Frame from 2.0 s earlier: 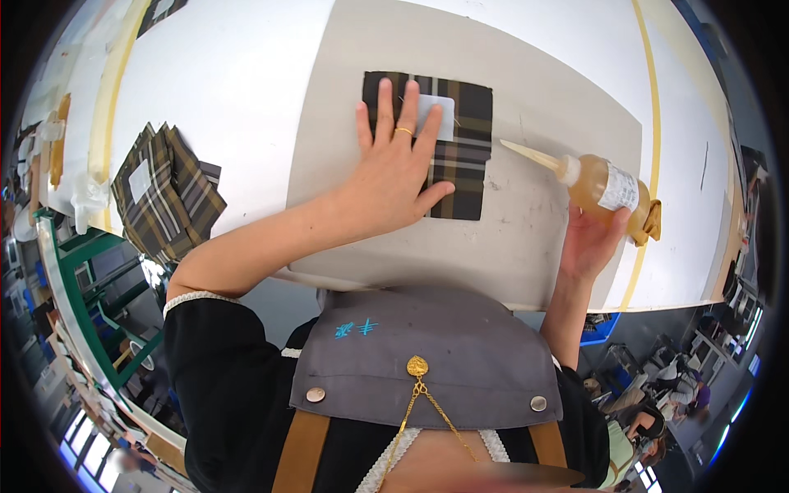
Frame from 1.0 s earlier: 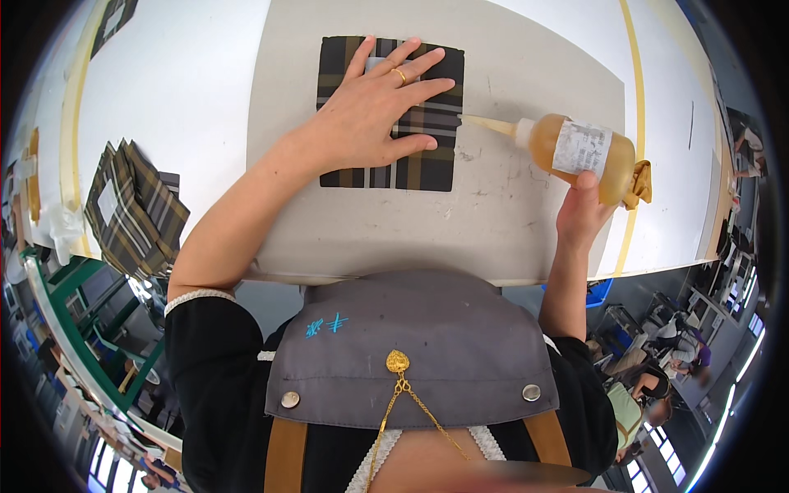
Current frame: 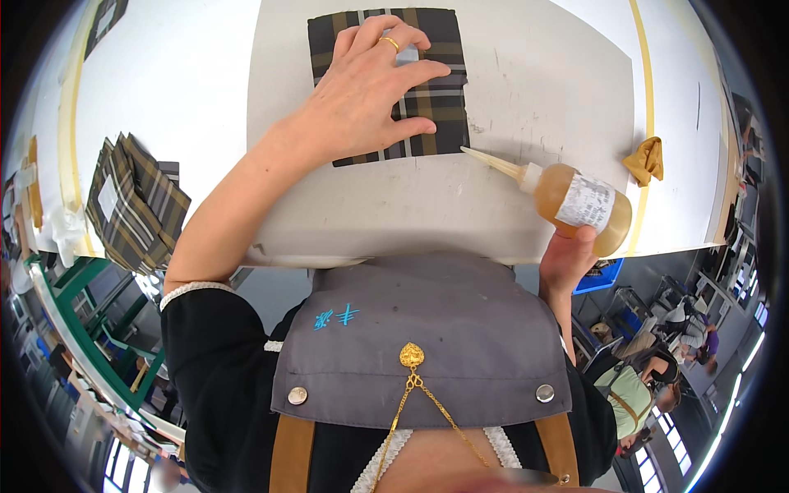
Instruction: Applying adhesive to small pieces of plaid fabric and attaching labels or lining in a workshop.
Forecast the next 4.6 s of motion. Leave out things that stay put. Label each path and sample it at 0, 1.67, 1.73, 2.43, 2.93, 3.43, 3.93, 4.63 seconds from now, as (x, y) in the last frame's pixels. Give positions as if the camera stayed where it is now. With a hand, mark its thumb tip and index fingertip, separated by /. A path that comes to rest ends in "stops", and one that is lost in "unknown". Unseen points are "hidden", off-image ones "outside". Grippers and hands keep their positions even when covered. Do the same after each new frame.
glue squeeze bottle: (577, 202) (463, 84) (469, 84) (569, 65) (583, 70) (582, 70) (564, 66) (572, 68)
plaid fabric piece with white patch: (392, 86) (403, 91) (403, 91) (404, 91) (404, 68) (96, 38) (97, 70) (105, 56)
left hand: (423, 121)/(443, 70) (364, 43)/(365, 34) (364, 43)/(366, 35) (396, 45)/(385, 21) (387, 12)/(386, 3) (89, 71)/(86, 80) (84, 95)/(80, 108) (88, 92)/(86, 97)
right hand: (589, 231)/(602, 191) (453, 130)/(522, 51) (456, 128)/(527, 51) (633, 98)/(585, 52) (620, 90)/(591, 59) (619, 89)/(589, 57) (602, 84)/(571, 57) (608, 83)/(574, 56)

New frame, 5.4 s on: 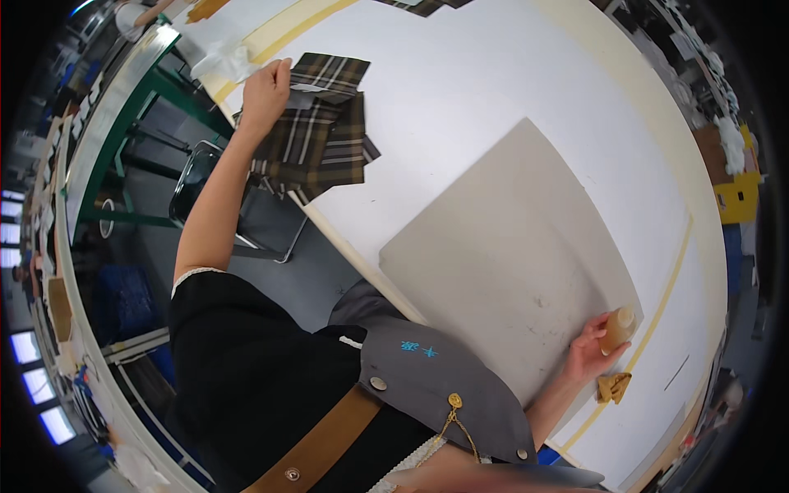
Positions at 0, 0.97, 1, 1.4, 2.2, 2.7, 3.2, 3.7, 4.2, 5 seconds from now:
glue squeeze bottle: (618, 330) (612, 328) (611, 330) (609, 338) (608, 337) (609, 336) (610, 330) (615, 334) (596, 336) (590, 331)
plaid fabric piece with white patch: (327, 76) (289, 62) (299, 50) outside (382, 16) (383, 16) (374, 43) (374, 38) (375, 41) (381, 11)
left hand: (288, 59)/(282, 76) (291, 49)/(299, 47) (299, 37)/(307, 36) outside (360, 18)/(356, 23) (356, 6)/(344, 13) (357, 37)/(356, 56) (328, 27)/(349, 56) (341, 39)/(353, 55) (358, 4)/outside
right hand: (626, 341)/(621, 314) (622, 341)/(616, 312) (621, 341)/(616, 312) (620, 348)/(614, 319) (619, 349)/(613, 318) (618, 348)/(614, 318) (619, 345)/(615, 314) (626, 343)/(617, 319) (602, 316)/(612, 308) (577, 296)/(584, 276)

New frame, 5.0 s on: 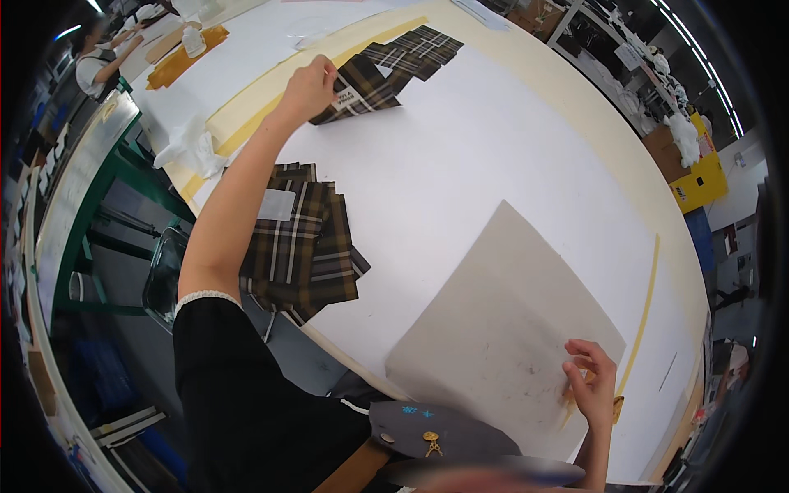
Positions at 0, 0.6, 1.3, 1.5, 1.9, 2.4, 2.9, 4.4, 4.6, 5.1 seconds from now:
glue squeeze bottle: (577, 385) (577, 385) (577, 385) (582, 384) (604, 379) (604, 391) (597, 386) (590, 395) stops
plaid fabric piece with white patch: (357, 92) (366, 76) (356, 106) stops
plaid fabric piece with white patch: (276, 229) (276, 229) (276, 229) (276, 229) (285, 238) (519, 358) (512, 353) stops
left hand: (332, 81)/(331, 75) (340, 84)/(347, 78) (318, 120)/(309, 121) (296, 153)/(283, 157) (310, 206)/(307, 202) (545, 313)/(549, 312) (546, 305)/(562, 325) (528, 404)/(504, 425) (529, 400)/(504, 421) (524, 406)/(500, 420)
right hand: (567, 362)/(571, 344) (582, 373)/(585, 360) (591, 390)/(596, 385) (584, 377)/(585, 377) (612, 376)/(599, 358) (611, 394)/(603, 369) (606, 386)/(592, 369) (533, 413)/(538, 417) (531, 411)/(535, 411) (533, 413)/(539, 418)

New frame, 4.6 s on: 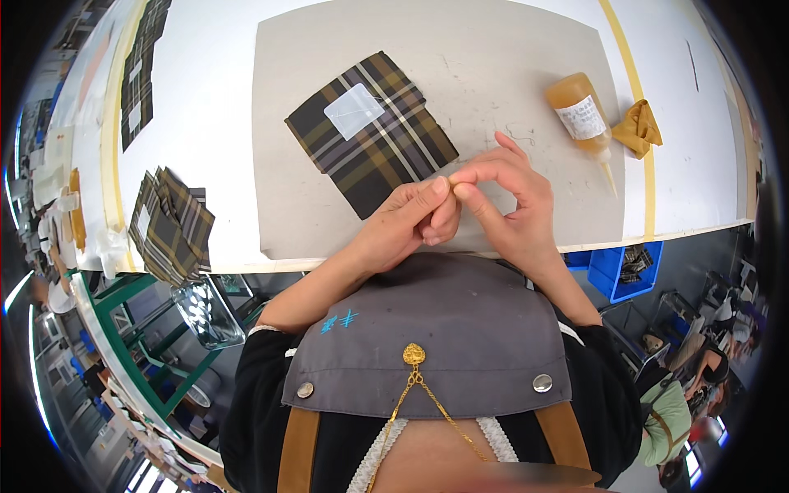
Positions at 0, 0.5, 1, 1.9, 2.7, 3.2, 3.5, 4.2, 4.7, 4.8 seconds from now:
left hand: (439, 176)/(428, 226) (445, 188)/(437, 224) (445, 184)/(435, 234) (439, 182)/(429, 230) (448, 182)/(434, 231) (438, 178)/(419, 240) (434, 163)/(422, 227) (450, 236)/(451, 254) (461, 242)/(456, 246) (444, 210)/(440, 202)
right hand: (465, 189)/(467, 187) (466, 192)/(476, 195) (473, 188)/(481, 185) (467, 197)/(475, 201) (468, 198)/(478, 200) (458, 200)/(461, 195) (461, 190)/(458, 168) (462, 193)/(469, 198) (566, 231)/(575, 240) (585, 237)/(599, 229)

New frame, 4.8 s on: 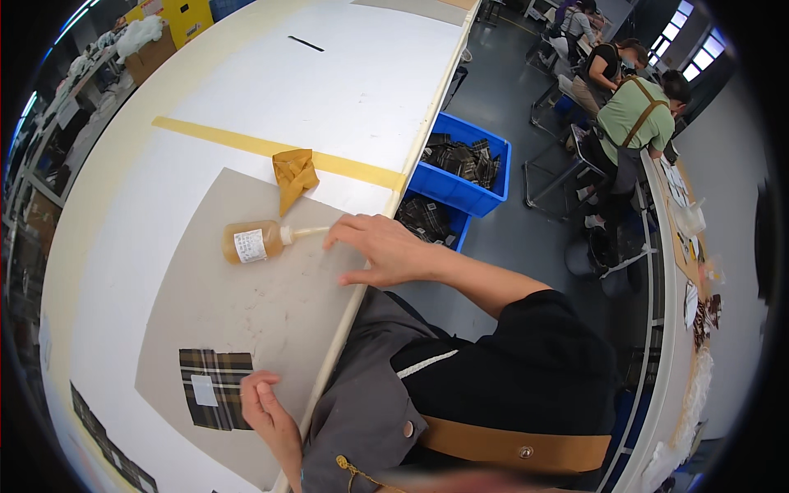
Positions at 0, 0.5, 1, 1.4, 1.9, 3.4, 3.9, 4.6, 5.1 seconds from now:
glue squeeze bottle: (255, 242) (255, 242) (249, 236) (232, 217) (240, 251) (232, 258) (271, 259) (299, 323) (261, 377)
plaid fabric piece with white patch: (219, 389) (216, 377) (212, 373) (212, 373) (212, 373) (212, 373) (212, 373) (212, 377) (211, 382)
left hand: (267, 382)/(268, 377) (242, 390)/(213, 365) (340, 492)/(343, 469) (227, 392)/(211, 373) (246, 352)/(214, 327) unknown
right hand: (342, 273)/(345, 254) (250, 230)/(262, 211) (259, 232)/(267, 207) (242, 216)/(242, 201) (260, 236)/(251, 219) (250, 250)/(242, 213) (291, 259)/(284, 220) (321, 342)/(311, 280) (287, 390)/(263, 331)

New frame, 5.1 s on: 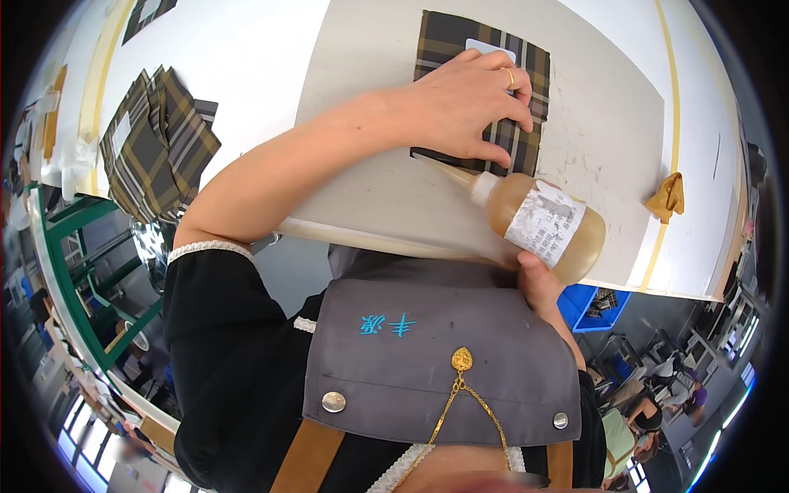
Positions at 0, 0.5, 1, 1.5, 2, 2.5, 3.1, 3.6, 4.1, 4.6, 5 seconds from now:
glue squeeze bottle: (539, 221) (608, 151) (543, 124) (563, 136) (630, 126) (627, 128) (622, 121) (629, 123) (628, 122) (628, 124) (630, 133)
plaid fabric piece with white patch: (480, 96) (480, 96) (480, 96) (480, 96) (483, 103) (482, 97) (142, 30) (128, 47) stops
stack of plaid fabric pieces: (159, 145) (159, 145) (159, 145) (159, 145) (159, 145) (159, 145) (159, 145) (159, 145) (183, 149) (195, 147) (189, 147)
left hand: (500, 155)/(520, 128) (472, 53)/(478, 46) (471, 50)/(473, 46) (473, 50)/(474, 46) (486, 59)/(479, 44) (483, 46)/(484, 22) (141, 51)/(143, 59) (125, 79)/(116, 106) (200, 150)/(171, 116) (199, 132)/(198, 112) (204, 121)/(191, 114)
right hand: (519, 255)/(560, 188) (615, 187)/(623, 139) (511, 165)/(585, 92) (550, 173)/(592, 121) (657, 146)/(614, 103) (658, 151)/(634, 113) (652, 142)/(625, 105) (654, 143)/(623, 105) (654, 144)/(624, 105) (654, 143)/(626, 105) (654, 151)/(628, 114)

